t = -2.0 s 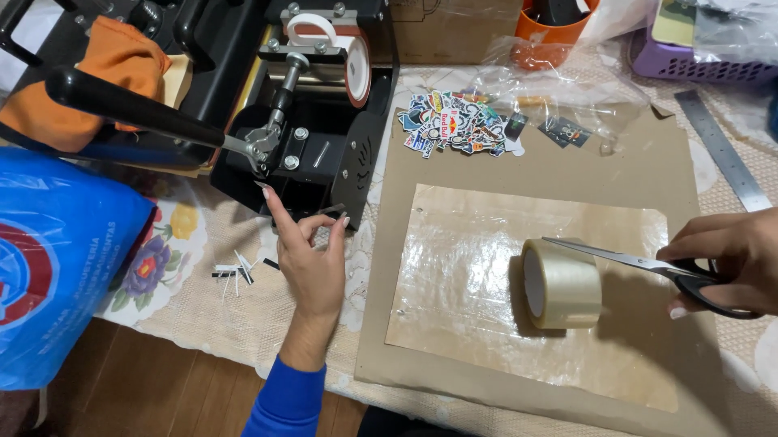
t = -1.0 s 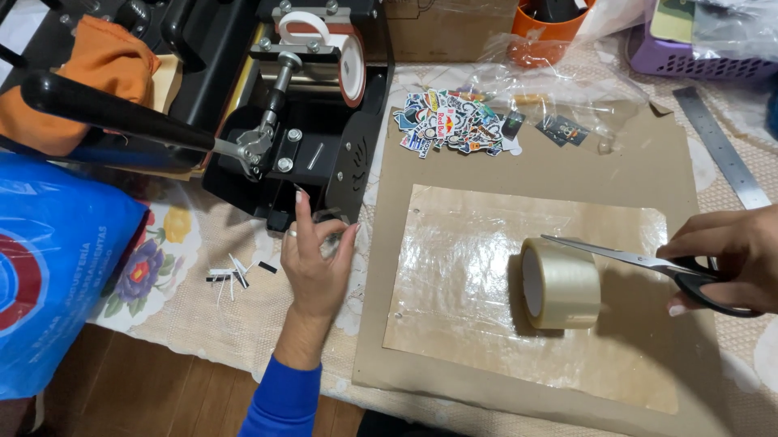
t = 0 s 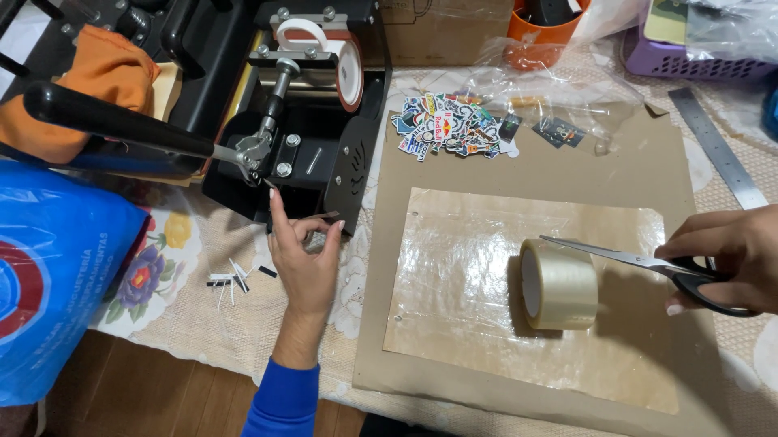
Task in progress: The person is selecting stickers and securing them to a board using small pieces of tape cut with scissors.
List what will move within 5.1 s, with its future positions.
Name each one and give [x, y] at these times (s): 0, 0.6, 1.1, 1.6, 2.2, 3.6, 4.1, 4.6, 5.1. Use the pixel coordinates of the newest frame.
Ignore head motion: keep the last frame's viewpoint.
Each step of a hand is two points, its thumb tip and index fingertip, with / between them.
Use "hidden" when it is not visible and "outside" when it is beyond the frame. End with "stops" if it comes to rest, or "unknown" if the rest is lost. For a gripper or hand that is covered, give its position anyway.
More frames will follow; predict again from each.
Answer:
black-handled scissors: [665, 266] [664, 267] [664, 265] [664, 266] [664, 267] [679, 239] [603, 294] [587, 280] [669, 308]
roll of clear packing tape: [559, 284] [559, 284] [559, 284] [559, 284] [559, 284] [545, 283] [546, 279] [542, 279] [545, 288]
narrow strip of clear tape: [270, 185] [286, 191] [264, 196] [333, 227] [333, 224] [353, 233] stops
left hand: [337, 224]/[273, 194] [340, 230]/[294, 202] [342, 237]/[265, 204] [347, 234]/[342, 237] [350, 233]/[320, 228] [560, 253]/[563, 253] [562, 241]/[565, 241] [579, 239]/[574, 245] [583, 270]/[574, 270]
right hand: [670, 310]/[660, 262] [668, 309]/[661, 261] [670, 309]/[661, 258] [670, 309]/[663, 258] [668, 307]/[663, 260] [760, 209]/[714, 212] [546, 318]/[568, 289] [541, 299]/[555, 303] [635, 366]/[640, 310]

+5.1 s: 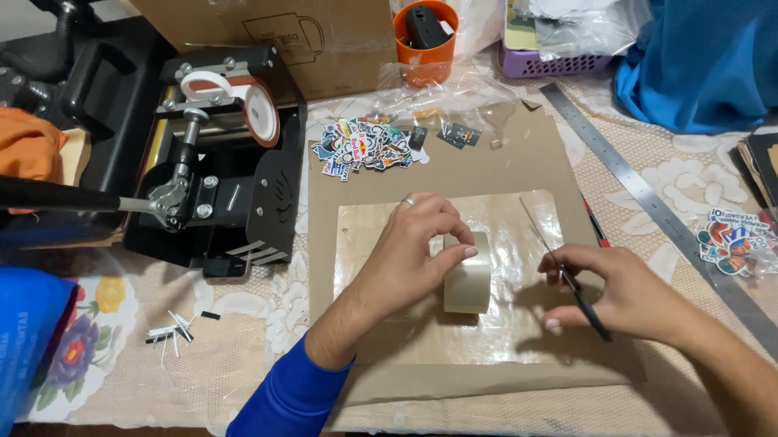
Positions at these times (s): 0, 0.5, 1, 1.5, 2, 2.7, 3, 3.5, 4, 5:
black-handled scissors: [562, 267] [542, 241] [536, 237] [534, 240] [533, 238] [558, 233] [535, 237] [529, 235] stops
left hand: [474, 247]/[468, 249] [464, 234]/[461, 238] [467, 229]/[463, 231] [469, 228]/[463, 230] [473, 246]/[477, 166] [459, 228]/[456, 158] [459, 228]/[459, 158] [458, 225]/[455, 156] [462, 222]/[458, 158] [454, 237]/[440, 163]
right hand: [545, 323]/[543, 275] [558, 299]/[561, 253] [549, 291]/[561, 252] [550, 293]/[565, 253] [550, 276]/[576, 247] [574, 285]/[595, 243] [548, 291]/[554, 249] [542, 287]/[552, 250] [535, 287]/[547, 253] [536, 265]/[545, 247]

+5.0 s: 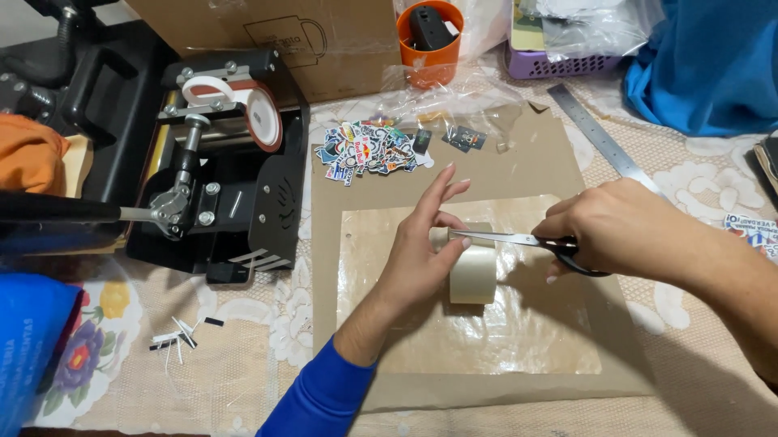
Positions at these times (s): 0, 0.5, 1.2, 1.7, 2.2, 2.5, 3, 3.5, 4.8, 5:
black-handled scissors: [537, 242] [573, 234] [571, 227] stops
roll of clear packing tape: [472, 266] [473, 261] [478, 262] [479, 260] [481, 261] [480, 259] [551, 209] [624, 191] stops
left hand: [464, 242]/[449, 167] [466, 249]/[435, 172] [466, 263]/[432, 188] [466, 261]/[430, 187] [469, 261]/[431, 187] [467, 260]/[429, 185] [457, 245]/[389, 180] [401, 356]/[359, 299] [218, 321]/[166, 308] [224, 321]/[170, 307]
right hand: [548, 271]/[557, 252] [587, 270]/[584, 223] [495, 258]/[509, 251] [499, 249]/[502, 241] [497, 251]/[495, 252] [475, 280]/[489, 275] [531, 255]/[546, 236] [446, 362]/[430, 290] [263, 227]/[275, 229] [258, 227]/[273, 234]

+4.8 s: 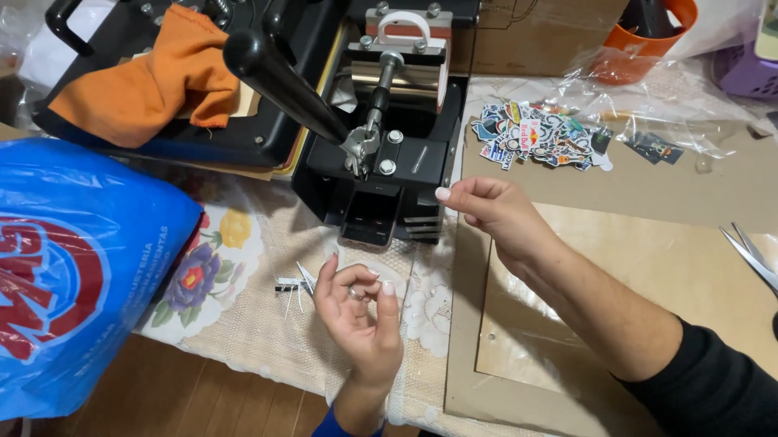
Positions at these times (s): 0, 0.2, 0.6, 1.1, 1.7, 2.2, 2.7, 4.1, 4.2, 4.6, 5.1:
small piece of clear tape: hidden hidden hidden [449, 247] [439, 180] stops
left hand: [383, 287]/[335, 258] [387, 289]/[338, 258] [400, 311]/[393, 277] [422, 299]/[358, 248] [400, 293]/[361, 251] [396, 293]/[358, 258] [390, 294]/[359, 263] [673, 348]/[657, 298] [699, 331]/[703, 284] [686, 323]/[672, 297] [652, 299]/[648, 285]
right hand: [439, 195]/[452, 201] [433, 194]/[449, 206] [466, 205]/[484, 187] [453, 249]/[458, 236] [440, 180]/[462, 173] [435, 143]/[432, 133] [429, 158]/[425, 151] [698, 335]/[687, 298] [698, 326]/[690, 292] [689, 319]/[699, 295] outside

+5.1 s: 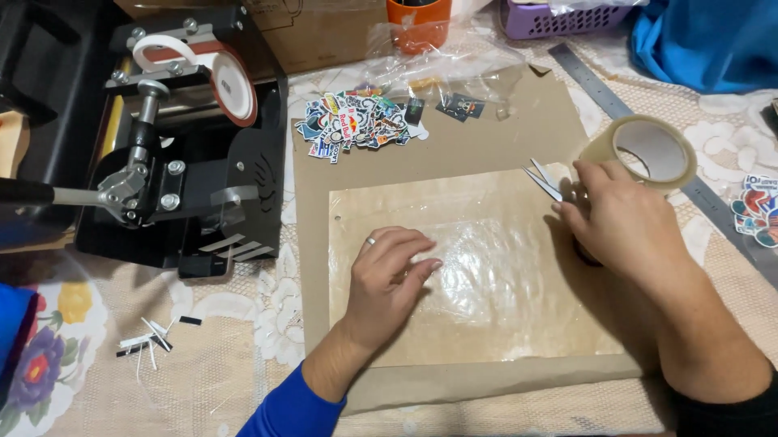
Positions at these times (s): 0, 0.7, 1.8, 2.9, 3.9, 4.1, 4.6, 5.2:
black-handled scissors: [569, 204] [574, 205] [470, 302] [472, 287] [601, 166] [602, 168] [615, 223] [615, 223]
roll of clear packing tape: [639, 158] [639, 158] [639, 158] [639, 158] [639, 158] [639, 158] [639, 158] [705, 113]
left hand: [436, 258]/[431, 246] [459, 283]/[453, 235] [431, 274]/[436, 263] [426, 258]/[417, 238] [439, 334]/[409, 226] [441, 335]/[412, 228] [449, 344]/[428, 243] [447, 342]/[420, 237]
right hand: [559, 207]/[581, 180] [602, 236]/[596, 214] [441, 359]/[465, 328] [466, 290]/[488, 295] [578, 194]/[591, 187] [579, 208]/[600, 175] [658, 200]/[668, 172] [662, 142]/[689, 139]

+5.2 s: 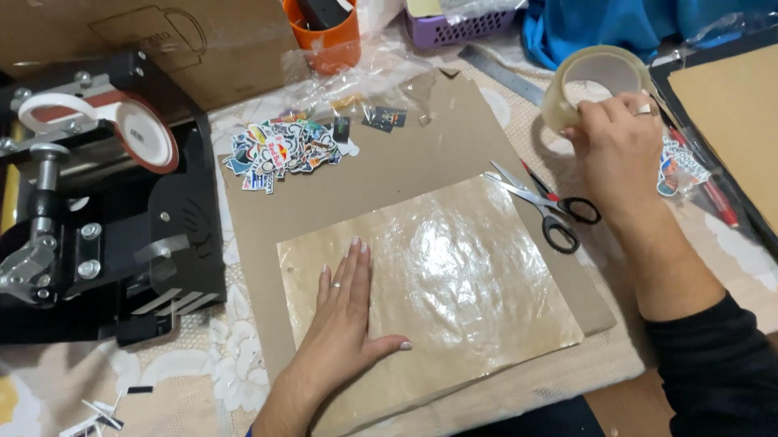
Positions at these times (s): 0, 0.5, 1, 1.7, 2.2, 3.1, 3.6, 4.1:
red and black utility knife: [540, 185] [543, 182] [551, 141] [570, 148] stops
Red Bull sticker: [276, 149] [276, 149] [276, 149] [280, 151] [276, 149] [410, 260] stops
white-backed sticker: hidden hidden hidden hidden hidden [433, 279] [449, 304] [445, 304]
left hand: [411, 345]/[365, 249] [409, 344]/[364, 247] [414, 341]/[366, 245] [326, 281]/[279, 251] [376, 313]/[298, 236] [407, 306]/[363, 290] [434, 319]/[414, 345] [428, 352]/[422, 348]
right hand: [562, 124]/[582, 118] [540, 176]/[538, 161] [562, 147]/[553, 137] [288, 168]/[284, 151] [272, 146]/[277, 144] [451, 280]/[445, 277] [470, 302]/[467, 299] [464, 304]/[466, 301]

